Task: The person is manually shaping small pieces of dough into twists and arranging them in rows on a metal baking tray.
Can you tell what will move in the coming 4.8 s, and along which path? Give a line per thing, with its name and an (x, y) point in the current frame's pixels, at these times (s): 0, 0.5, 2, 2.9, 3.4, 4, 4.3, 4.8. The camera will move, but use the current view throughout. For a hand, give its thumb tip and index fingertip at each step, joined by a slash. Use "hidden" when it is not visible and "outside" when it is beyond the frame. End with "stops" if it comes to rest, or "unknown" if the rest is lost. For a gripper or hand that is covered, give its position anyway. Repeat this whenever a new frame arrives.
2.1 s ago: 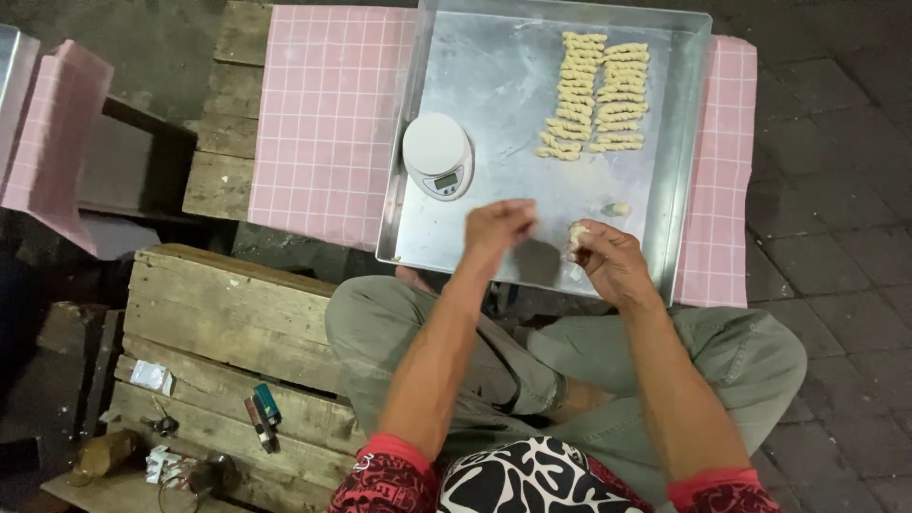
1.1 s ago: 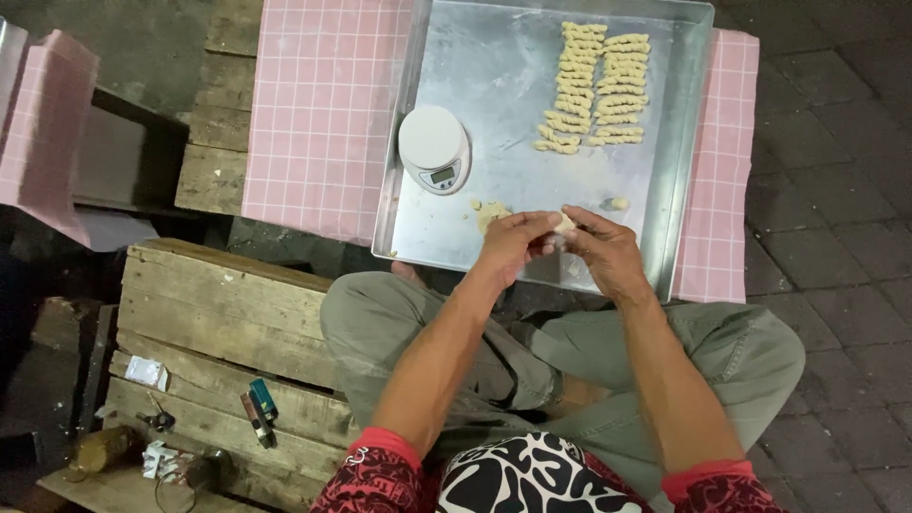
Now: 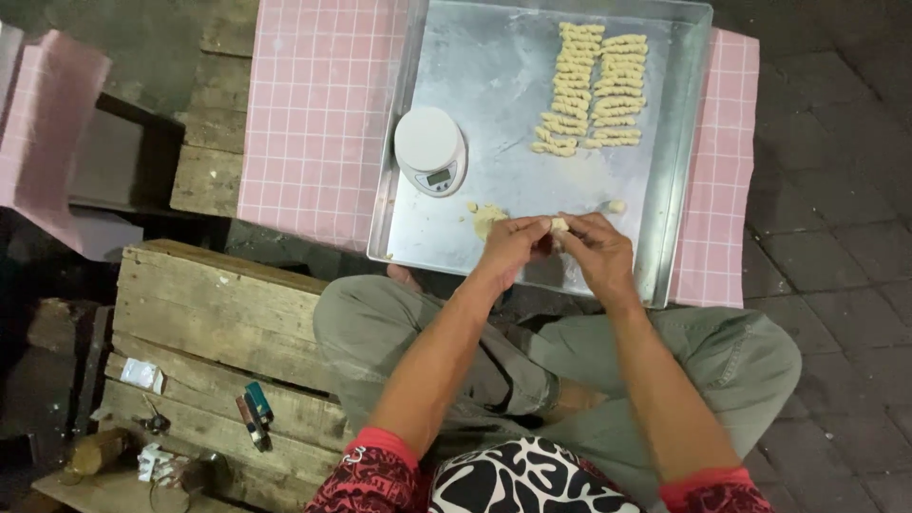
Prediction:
small dough ball: (559, 225) (547, 225) (599, 207) (581, 215) (592, 214) (579, 210) (576, 222) (564, 231)
left hand: (552, 220)/(552, 223) (550, 228)/(544, 215) (467, 202)/(471, 192) (518, 233)/(515, 218) (657, 402)/(658, 392) (448, 192)/(445, 179) (452, 191)/(452, 187) (474, 203)/(465, 196)
right hand: (557, 234)/(563, 216) (555, 236)/(562, 217) (609, 202)/(596, 187) (591, 210)/(588, 199) (584, 217)/(582, 200) (578, 207)/(579, 203) (577, 207)/(573, 203) (565, 217)/(559, 205)

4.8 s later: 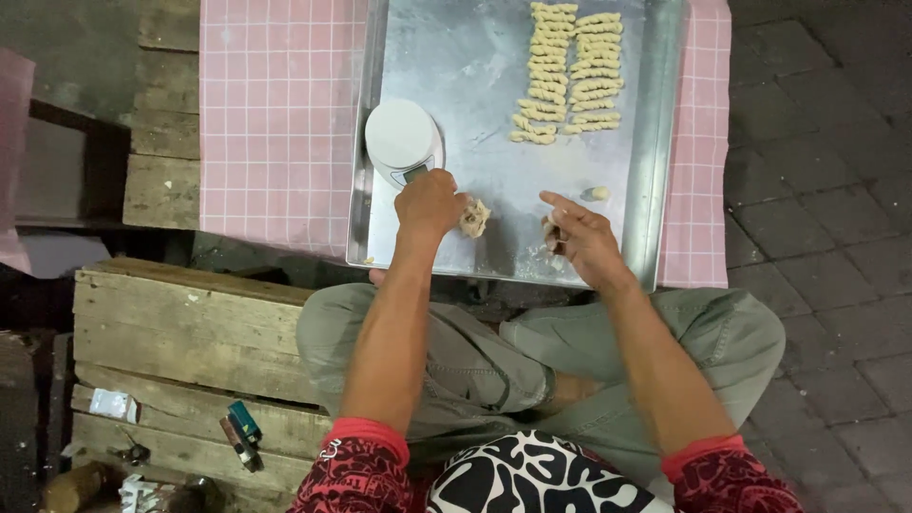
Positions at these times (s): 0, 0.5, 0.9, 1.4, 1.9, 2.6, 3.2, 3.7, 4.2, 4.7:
small dough ball: (553, 225) (555, 213) (561, 209) (552, 216) (556, 208) (555, 209) (560, 209) (555, 207) (546, 207) hidden
left hand: (460, 200)/(449, 193) (466, 199)/(459, 194) (445, 203)/(446, 208) (448, 206)/(444, 205) (449, 200)/(441, 197) (452, 199)/(442, 190) (480, 195)/(468, 186) (467, 186)/(458, 179) (489, 187)/(484, 180) (550, 189)/(564, 172)
right hand: (554, 211)/(546, 198) (554, 210)/(548, 194) (560, 202)/(550, 198) (553, 208)/(547, 194) (558, 199)/(552, 190) (555, 210)/(549, 205) (565, 196)/(554, 190) (556, 204)/(548, 187) (545, 213)/(543, 190) (577, 170)/(592, 120)

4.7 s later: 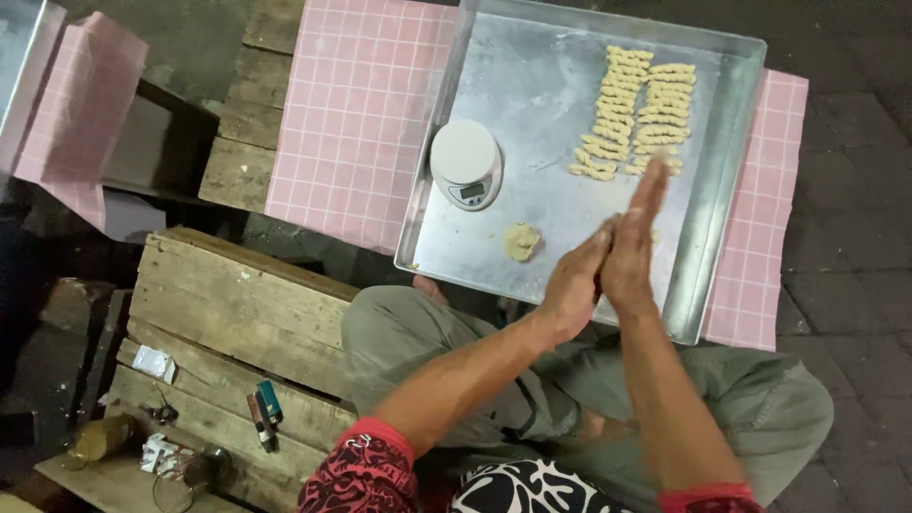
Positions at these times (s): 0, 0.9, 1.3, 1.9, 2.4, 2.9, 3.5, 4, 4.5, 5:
small dough ball: hidden hidden hidden (593, 264) (601, 243) (671, 240) stops
left hand: (607, 223)/(620, 210) (552, 206)/(592, 219) (561, 197)/(603, 190) (585, 239)/(594, 244) (560, 207)/(575, 218) (535, 222)/(516, 205) (522, 253)/(514, 229) (512, 252)/(518, 233) (507, 247)/(509, 237) (540, 228)/(544, 213)
right hand: (635, 210)/(655, 165) (584, 225)/(613, 146) (554, 285)/(567, 213) (629, 219)/(668, 169) (597, 252)/(606, 227) (673, 253)/(672, 229) (592, 270)/(598, 249) (527, 257)/(533, 235) (555, 234)/(562, 225) (552, 225)/(554, 224)

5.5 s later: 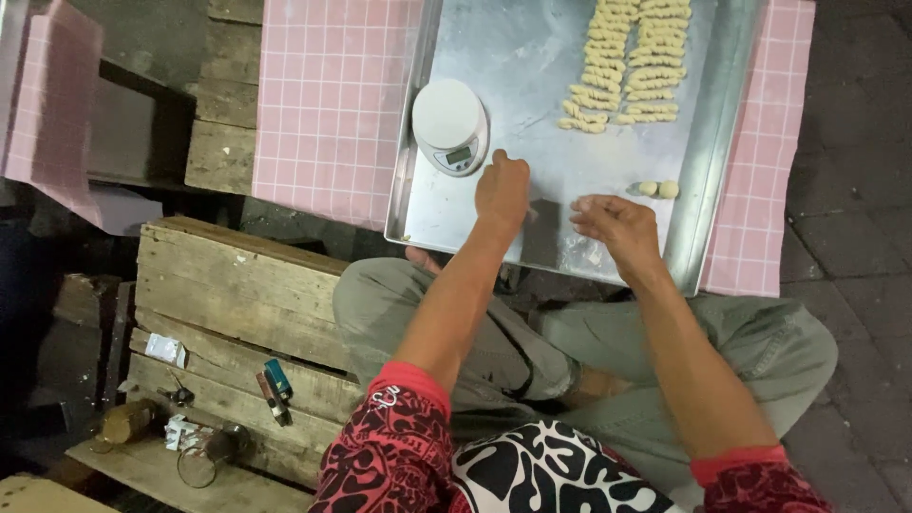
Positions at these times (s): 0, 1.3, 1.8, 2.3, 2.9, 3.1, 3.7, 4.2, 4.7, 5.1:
small dough piece: (581, 208) (599, 183) (591, 178) (610, 170) (616, 180) (614, 171) (611, 173) (617, 177) (619, 172) (614, 179)
left hand: (510, 194)/(511, 180) (581, 194)/(593, 195) (579, 188)/(586, 183) (604, 170)/(606, 162) (610, 176)/(607, 172) (616, 172)/(606, 163) (613, 172)/(609, 176) (608, 173)/(605, 174) (611, 160)/(602, 159) (613, 164)/(610, 180)
right hand: (583, 202)/(583, 202) (604, 187)/(607, 190) (600, 184)/(597, 173) (605, 179)/(619, 162) (613, 184)/(622, 168) (620, 182)/(626, 166) (609, 184)/(620, 171) (617, 185)/(626, 170) (623, 175)/(625, 160) (607, 184)/(623, 168)

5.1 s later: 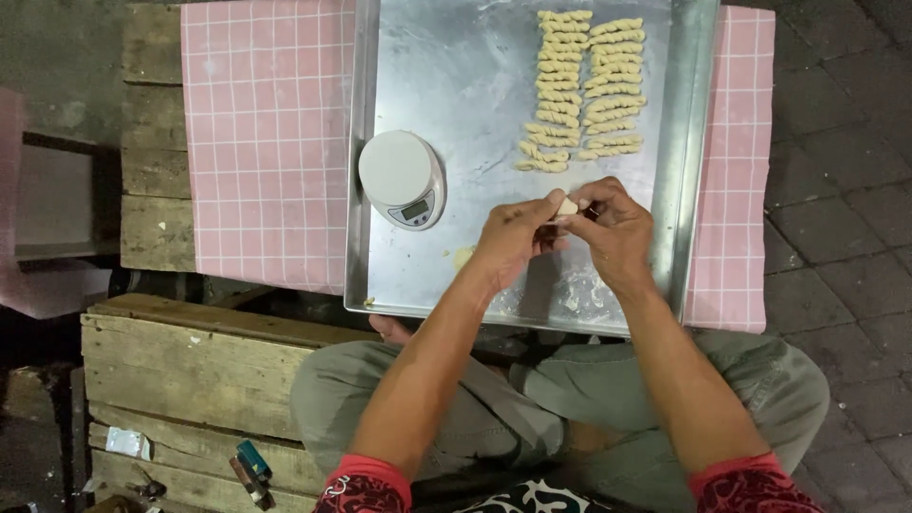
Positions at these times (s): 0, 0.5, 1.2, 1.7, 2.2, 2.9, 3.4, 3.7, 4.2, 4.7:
large dough lump: (463, 258) (463, 258) (463, 258) (463, 258) (463, 258) (463, 258) (463, 258) (480, 252) (480, 243) (478, 243)
small dough piece: (566, 208) (567, 202) (565, 204) (559, 209) (549, 215) (612, 237) (596, 237) (556, 261) (578, 243) (575, 238)
left hand: (562, 194)/(563, 206) (565, 200)/(559, 191) (560, 194)/(550, 188) (565, 205)/(556, 191) (567, 224)/(537, 182) (469, 224)/(448, 191) (478, 216)/(461, 196) (477, 244)/(467, 228) (481, 247)/(464, 232) (473, 259)/(457, 225)
right hand: (559, 215)/(574, 195) (565, 215)/(573, 190) (563, 210)/(565, 188) (551, 218)/(559, 189) (545, 220)/(539, 199) (603, 236)/(598, 231) (588, 240)/(593, 221) (549, 264)/(543, 246) (561, 249)/(559, 245) (567, 240)/(568, 242)

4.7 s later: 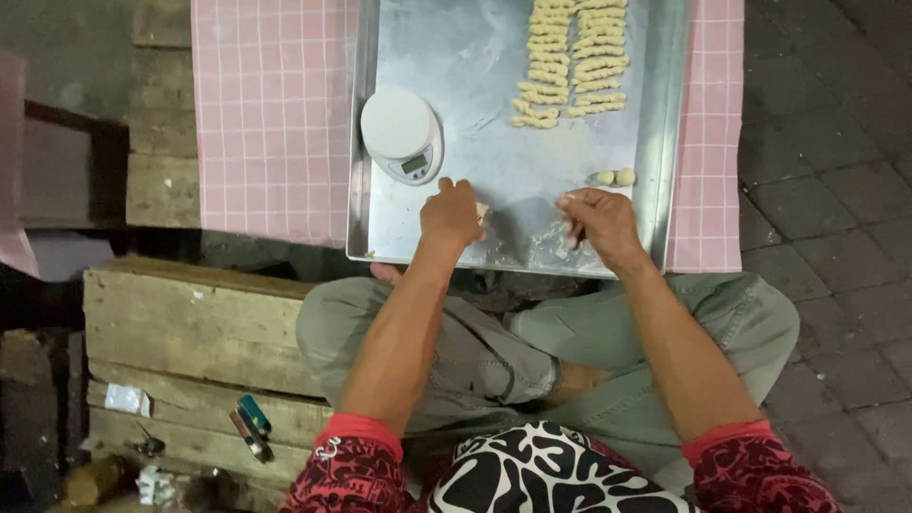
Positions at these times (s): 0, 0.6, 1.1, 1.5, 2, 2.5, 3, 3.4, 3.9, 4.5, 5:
large dough lump: (479, 212) (477, 216) (477, 193) (478, 193) (476, 186) (475, 176) (477, 175) (482, 176) stops
left hand: (474, 230)/(458, 199) (462, 220)/(458, 205) (475, 201)/(460, 184) (479, 201)/(462, 184) (479, 191)/(471, 176) (482, 186)/(472, 169) (483, 185)/(472, 168) (484, 181)/(491, 160) (500, 191)/(487, 168) stops
right hand: (562, 200)/(562, 205) (565, 191)/(558, 192) (568, 183)/(559, 175) (572, 187)/(568, 190) (567, 187)/(558, 174) (565, 188)/(556, 184) (557, 198)/(557, 184) (563, 193)/(557, 176) (565, 195)/(562, 183) (566, 196)/(569, 196) (589, 176)/(574, 197)

